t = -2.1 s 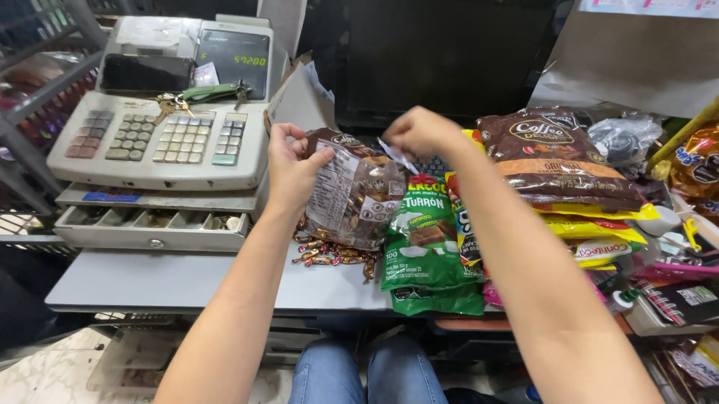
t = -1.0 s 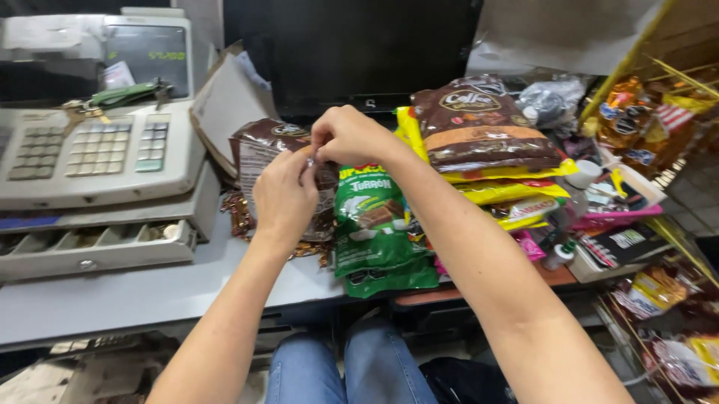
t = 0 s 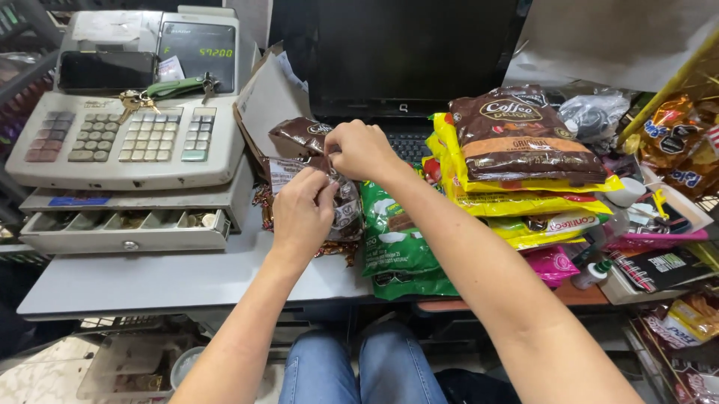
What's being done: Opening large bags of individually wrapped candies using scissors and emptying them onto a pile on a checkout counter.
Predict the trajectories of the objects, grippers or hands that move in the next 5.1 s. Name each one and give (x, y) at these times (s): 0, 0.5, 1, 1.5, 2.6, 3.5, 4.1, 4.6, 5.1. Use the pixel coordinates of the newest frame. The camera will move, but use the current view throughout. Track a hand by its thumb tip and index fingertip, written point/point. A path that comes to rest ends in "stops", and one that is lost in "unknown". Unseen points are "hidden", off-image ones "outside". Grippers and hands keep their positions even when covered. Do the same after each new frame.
brown Coffee Delight candy bag with clear back: (326, 193) (328, 174) (324, 119) (292, 118) (335, 130) (344, 98) (362, 81) (338, 103) (357, 114)
pile of gold-wrapped candies: (270, 215) (270, 215) (310, 211) (315, 191) (315, 191) (309, 202) (313, 205) (314, 206) (308, 210)
left hand: (333, 184)/(327, 198) (347, 188)/(339, 200) (370, 266)/(356, 270) (266, 197)/(313, 193) (360, 184)/(318, 135) (368, 217)/(318, 188) (388, 228)/(386, 203) (391, 231)/(377, 211) (389, 234)/(372, 206)
right hand: (331, 157)/(327, 159) (341, 138)/(324, 140) (357, 73)/(334, 71) (320, 79)/(305, 68) (314, 137)/(332, 136) (390, 40)/(377, 57) (403, 13)/(412, 45) (346, 88)/(338, 86) (297, 118)/(331, 98)

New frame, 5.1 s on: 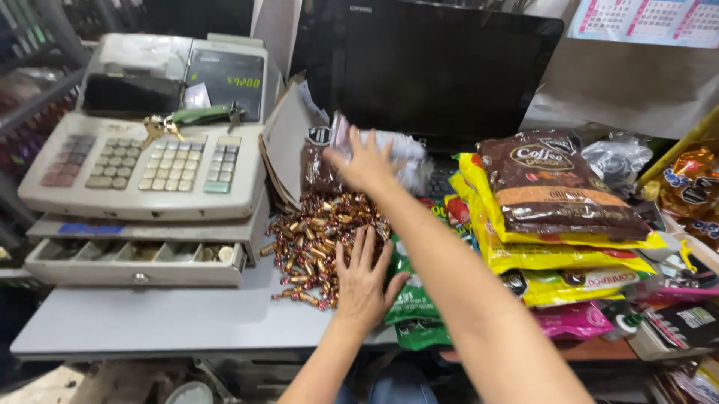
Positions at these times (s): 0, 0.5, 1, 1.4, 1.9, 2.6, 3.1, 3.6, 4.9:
brown Coffee Delight candy bag with clear back: (393, 157) (363, 164) (410, 164) stops
red-handled scissors: hidden hidden hidden hidden hidden hidden hidden (436, 281) (632, 200)
left hand: (410, 275)/(392, 244) (395, 263)/(390, 243) (389, 276)/(391, 260) (385, 281)/(390, 260) (382, 285)/(390, 263) (381, 284)/(390, 261) (378, 278)/(386, 258) (392, 247)/(393, 250) (514, 176)/(474, 163)
right hand: (321, 152)/(353, 132) (378, 157)/(382, 157) (401, 195)/(407, 199) (395, 212)/(406, 203) (389, 207)/(405, 194) (396, 203)/(400, 199) (407, 248)/(398, 232) (441, 268)/(429, 279) (596, 209)/(623, 192)

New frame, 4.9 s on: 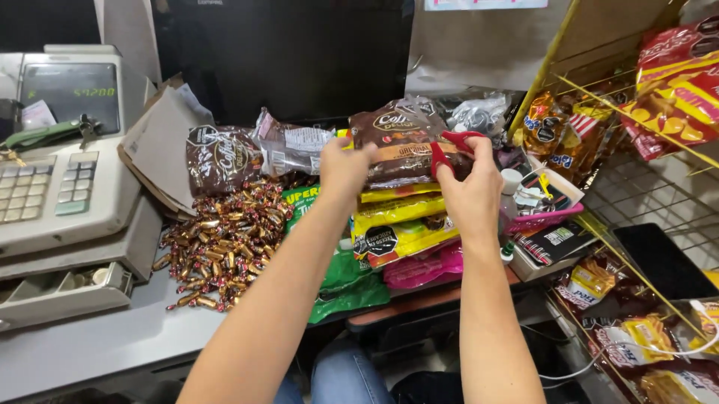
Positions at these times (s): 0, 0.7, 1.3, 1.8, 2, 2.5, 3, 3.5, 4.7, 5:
brown Coffee Delight candy bag: (407, 140) (368, 140) (214, 171) (216, 195) (210, 190) (226, 211) (218, 219) (213, 224) (211, 232) (208, 233)
red-handled scissors: (452, 149) (458, 102) (309, 88) (283, 91) (286, 98) (264, 114) (275, 116) (332, 172) (306, 170) (298, 173)
left hand: (378, 147)/(347, 141) (331, 172)/(325, 142) (139, 115)/(128, 117) (139, 139)/(108, 149) (120, 136)/(89, 129) (197, 175)/(199, 162) (206, 162)/(218, 168) (217, 165)/(214, 173) (213, 169)/(224, 168) (213, 169)/(221, 174)
right hand: (438, 164)/(456, 144) (431, 101)/(456, 94) (279, 106)/(311, 77) (261, 113)/(280, 92) (260, 119)/(285, 87) (238, 141)/(262, 117) (278, 157)/(277, 128) (340, 186)/(351, 175) (310, 183)/(322, 181) (299, 182)/(313, 184)

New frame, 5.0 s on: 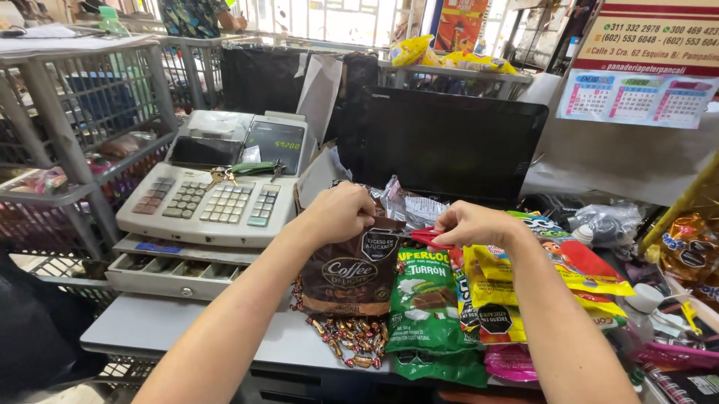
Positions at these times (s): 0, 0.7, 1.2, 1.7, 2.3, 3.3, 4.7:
brown Coffee Delight candy bag: (351, 267) (352, 272) (348, 272) (350, 278) (354, 276) (366, 262) (395, 215)
red-handled scissors: (429, 237) (407, 239) (387, 232) (377, 237) (379, 236) (396, 208) hidden
left hand: (371, 219)/(374, 224) (376, 220)/(380, 223) (371, 214)/(380, 213) (311, 206)/(288, 197) (335, 230)/(344, 227) (362, 220)/(365, 222) (358, 253)/(327, 226)
right hand: (429, 245)/(438, 249) (409, 244)/(414, 245) (389, 242)/(396, 249) (379, 244)/(395, 250) (373, 241)/(396, 251) (396, 215)/(406, 233) (439, 226)/(457, 210)

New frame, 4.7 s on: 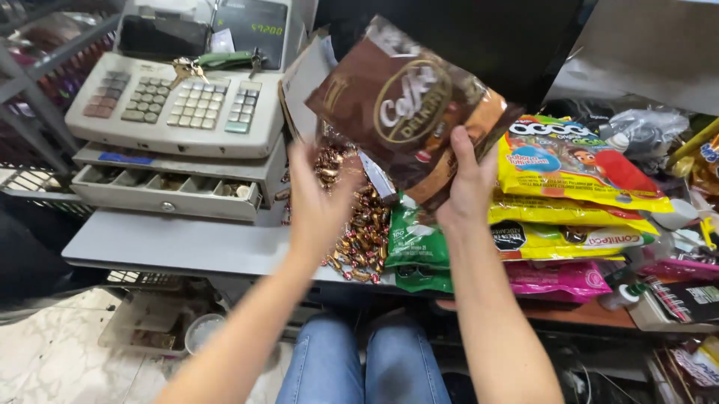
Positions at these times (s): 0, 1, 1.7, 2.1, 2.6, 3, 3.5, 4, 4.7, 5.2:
brown Coffee Delight candy bag: (413, 107) (401, 107) (402, 69) (408, 89) (405, 109) stops
green Supercoco Turron bag: (416, 238) (416, 238) (416, 238) (416, 238) (440, 200) (468, 166) (610, 51) (620, 108) (619, 120) (605, 142)
stack of yellow candy bags: (567, 185) (567, 185) (567, 185) (567, 185) (567, 185) (567, 185) (567, 185) (569, 196) (548, 200) (545, 212)
pile of gold-wrapped candies: (354, 224) (327, 192) (341, 194) (340, 191) (343, 195) (342, 197) (358, 198) stops
left hand: (357, 167)/(318, 134) (390, 257)/(351, 198) (388, 259)/(358, 205) (385, 261)/(362, 209) (391, 265)/(378, 215) (415, 256)/(389, 206) (430, 204)/(435, 191) (563, 157)/(516, 139) (544, 133)/(518, 110) (548, 138)/(522, 116)
right hand: (457, 132)/(479, 113) (402, 68)/(413, 58) (416, 21)/(432, 4) (399, 152)/(396, 95) (415, 250)/(406, 214) (448, 193)/(443, 186) (685, 25)/(697, 39) (631, 164)/(604, 159) (525, 159)/(545, 108) (528, 160)/(549, 110)

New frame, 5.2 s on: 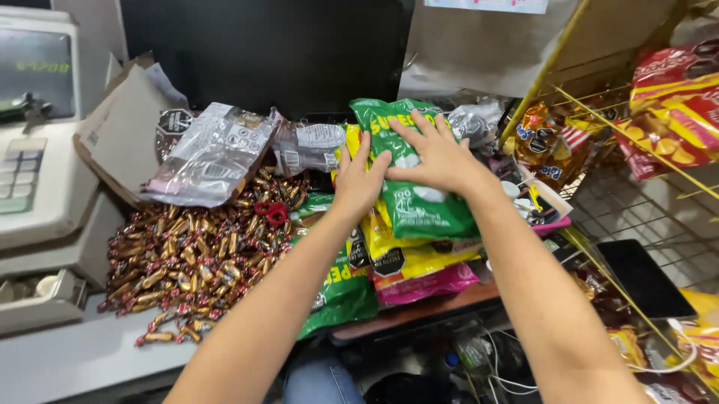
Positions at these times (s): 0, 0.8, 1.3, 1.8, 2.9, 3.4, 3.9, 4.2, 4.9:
green Supercoco Turron bag: (410, 171) (405, 161) (450, 161) (457, 155) (408, 158) stops
green Supercoco Turron bag: (335, 275) (335, 275) (335, 275) (335, 275) (283, 166) (272, 136) (277, 67) (296, 69) (369, 76)
stack of yellow candy bags: (404, 224) (402, 218) (439, 223) (433, 215) (424, 212) stops
pile of gold-wrapped candies: (191, 256) (191, 256) (191, 256) (191, 256) (191, 256) (191, 256) (213, 258) (206, 255) (217, 254)
left hand: (392, 152)/(368, 131) (361, 137)/(332, 160) (427, 146)/(367, 158) (412, 151)/(361, 154) (254, 140)/(260, 160) (224, 80)/(238, 73) (321, 327)/(322, 286) (310, 256)/(295, 216) (389, 97)/(374, 65)
right hand: (379, 177)/(389, 123) (413, 127)/(437, 117) (461, 149)/(460, 162) (434, 146)/(453, 118) (357, 201)/(357, 126) (299, 152)/(285, 132) (325, 29)/(320, 30) unknown

